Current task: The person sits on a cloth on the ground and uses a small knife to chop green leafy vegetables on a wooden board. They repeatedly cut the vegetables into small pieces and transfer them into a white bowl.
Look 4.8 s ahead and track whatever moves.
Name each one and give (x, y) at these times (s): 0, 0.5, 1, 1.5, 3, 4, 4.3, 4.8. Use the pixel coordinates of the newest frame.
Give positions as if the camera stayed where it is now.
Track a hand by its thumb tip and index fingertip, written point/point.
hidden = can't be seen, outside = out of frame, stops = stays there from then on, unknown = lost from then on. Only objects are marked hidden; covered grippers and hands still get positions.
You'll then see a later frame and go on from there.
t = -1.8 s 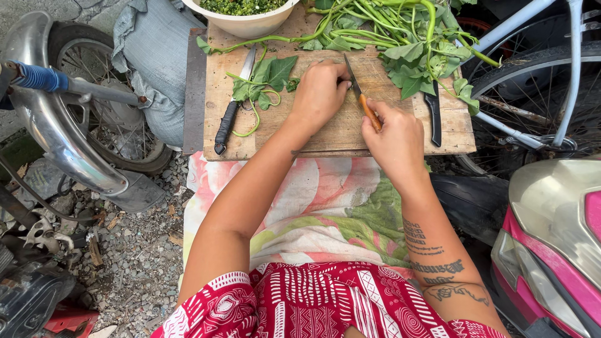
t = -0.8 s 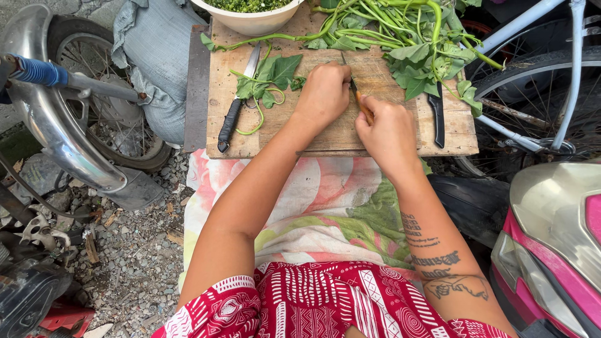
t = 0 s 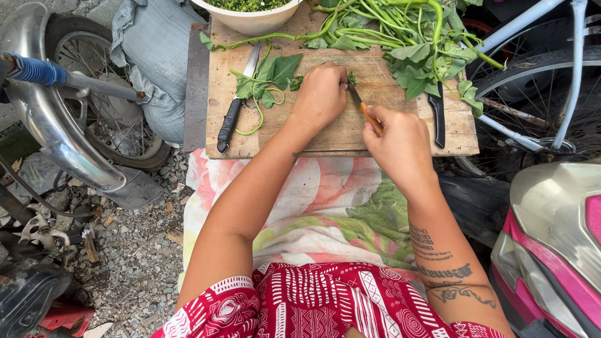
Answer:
orange-handled small knife: (361, 105) (374, 97) (364, 98) (359, 96) (355, 96) (359, 95) (347, 97) (341, 98)
small bunch of chopped greens: (349, 81) (351, 82) (298, 82) (301, 84) (298, 83) (328, 85) (324, 85) (339, 81)
left hand: (342, 85)/(342, 83) (346, 89)/(340, 73) (349, 84)/(349, 76) (346, 86)/(348, 78) (339, 84)/(344, 77) (301, 75)/(305, 71) (307, 98)/(298, 86) (328, 91)/(327, 77)
right hand: (368, 122)/(368, 109) (384, 116)/(387, 102) (372, 116)/(374, 103) (360, 114)/(363, 101) (360, 113)/(360, 101) (368, 113)/(371, 97) (355, 116)/(357, 101) (349, 117)/(352, 101)

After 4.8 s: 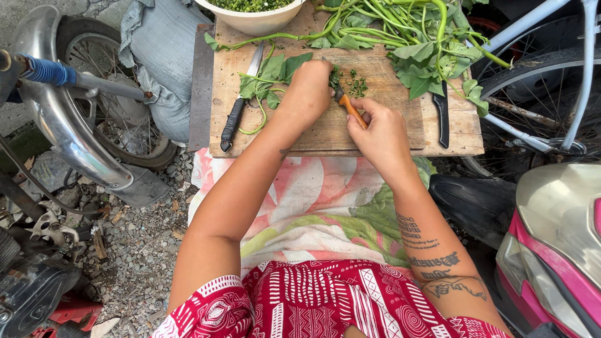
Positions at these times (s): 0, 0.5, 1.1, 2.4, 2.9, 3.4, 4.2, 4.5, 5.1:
orange-handled small knife: (343, 99) (344, 98) (339, 96) (340, 101) (337, 100) (357, 98) (345, 97) stops
left hand: (330, 91)/(329, 77) (329, 89)/(330, 85) (326, 89)/(329, 84) (318, 93)/(324, 85) (319, 91)/(320, 86) (336, 100)/(328, 84) (339, 79)/(335, 82) (339, 91)/(337, 86) (333, 87)/(336, 83)
right hand: (351, 117)/(354, 101) (349, 117)/(351, 104) (345, 113)/(347, 102) (348, 118)/(347, 106) (346, 116)/(346, 104) (366, 115)/(367, 103) (350, 116)/(352, 102) (351, 115)/(353, 102) (351, 110)/(353, 97)

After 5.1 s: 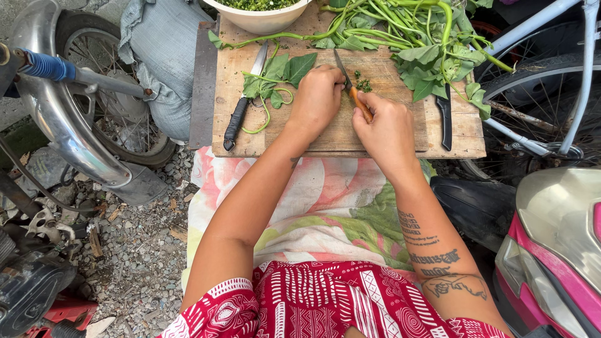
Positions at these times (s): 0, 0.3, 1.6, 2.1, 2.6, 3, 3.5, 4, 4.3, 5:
orange-handled small knife: (352, 91) (358, 101) (350, 94) (347, 95) (346, 94) (371, 99) (365, 100) (356, 94) (358, 97) (357, 105)
right hand: (357, 109)/(359, 96) (365, 118)/(366, 105) (355, 112)/(355, 100) (353, 112)/(352, 102) (352, 112)/(352, 100) (383, 120)/(385, 106) (376, 117)/(378, 105) (361, 116)/(363, 102) (363, 117)/(365, 104) (363, 119)/(363, 109)

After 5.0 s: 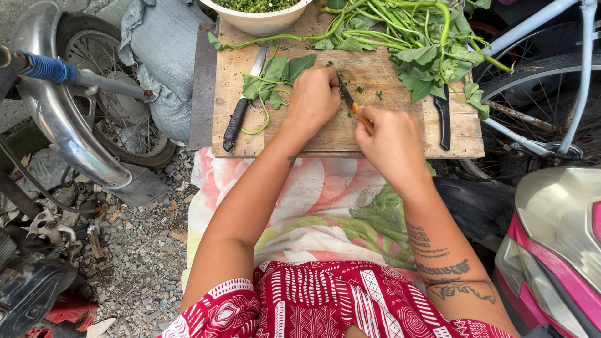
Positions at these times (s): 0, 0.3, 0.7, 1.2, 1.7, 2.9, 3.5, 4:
orange-handled small knife: (353, 106) (350, 99) (398, 107) (404, 105) (387, 107) (401, 112) (394, 101) (381, 113)
left hand: (331, 88)/(333, 86) (326, 89)/(329, 87) (314, 70)/(322, 64) (300, 85)/(313, 80) (316, 76)/(329, 56) (336, 69)/(331, 66) (342, 80)/(342, 78) (350, 121)/(325, 82)
right hand: (359, 120)/(359, 110) (359, 116)/(360, 103) (401, 123)/(405, 110) (407, 122)/(410, 108) (396, 124)/(399, 113) (412, 130)/(414, 116) (400, 119)/(402, 107) (391, 132)/(395, 120)

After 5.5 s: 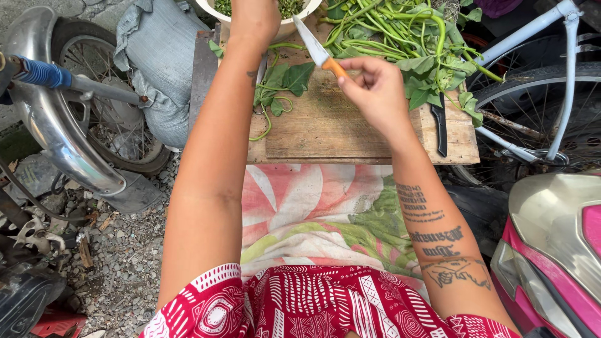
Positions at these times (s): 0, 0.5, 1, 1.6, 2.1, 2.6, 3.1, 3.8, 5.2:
orange-handled small knife: (326, 62) (365, 104) (363, 105) (363, 107) (365, 105) (365, 106) (369, 104) (364, 107) (360, 109)
broad green leaf with stem: (298, 77) (298, 77) (298, 77) (302, 75) (279, 37) (303, 61) (286, 103) (282, 101) (280, 100)
right hand: (343, 80)/(342, 66) (377, 122)/(379, 108) (373, 124)/(376, 109) (374, 126)/(377, 111) (375, 125)/(378, 110) (375, 126)/(378, 112) (378, 125)/(381, 109) (370, 124)/(371, 107) (366, 125)/(365, 110)

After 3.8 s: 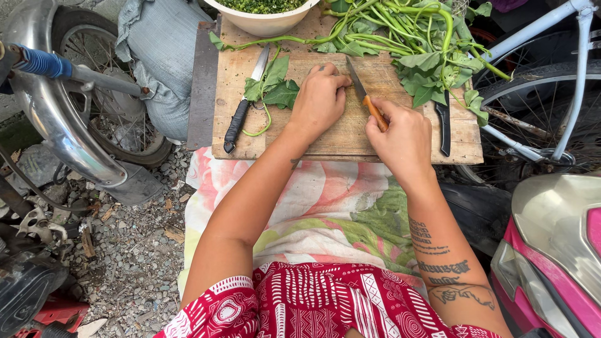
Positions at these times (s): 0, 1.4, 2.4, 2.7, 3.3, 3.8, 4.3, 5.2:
orange-handled small knife: (366, 100) (361, 102) (353, 94) (360, 107) (359, 107) (357, 103) (352, 98) (360, 102)
right hand: (372, 117)/(374, 100) (368, 119)/(367, 103) (357, 110)/(356, 93) (369, 124)/(366, 109) (366, 123)/(364, 108) (364, 121)/(362, 105) (358, 116)/(356, 99) (366, 120)/(365, 105)

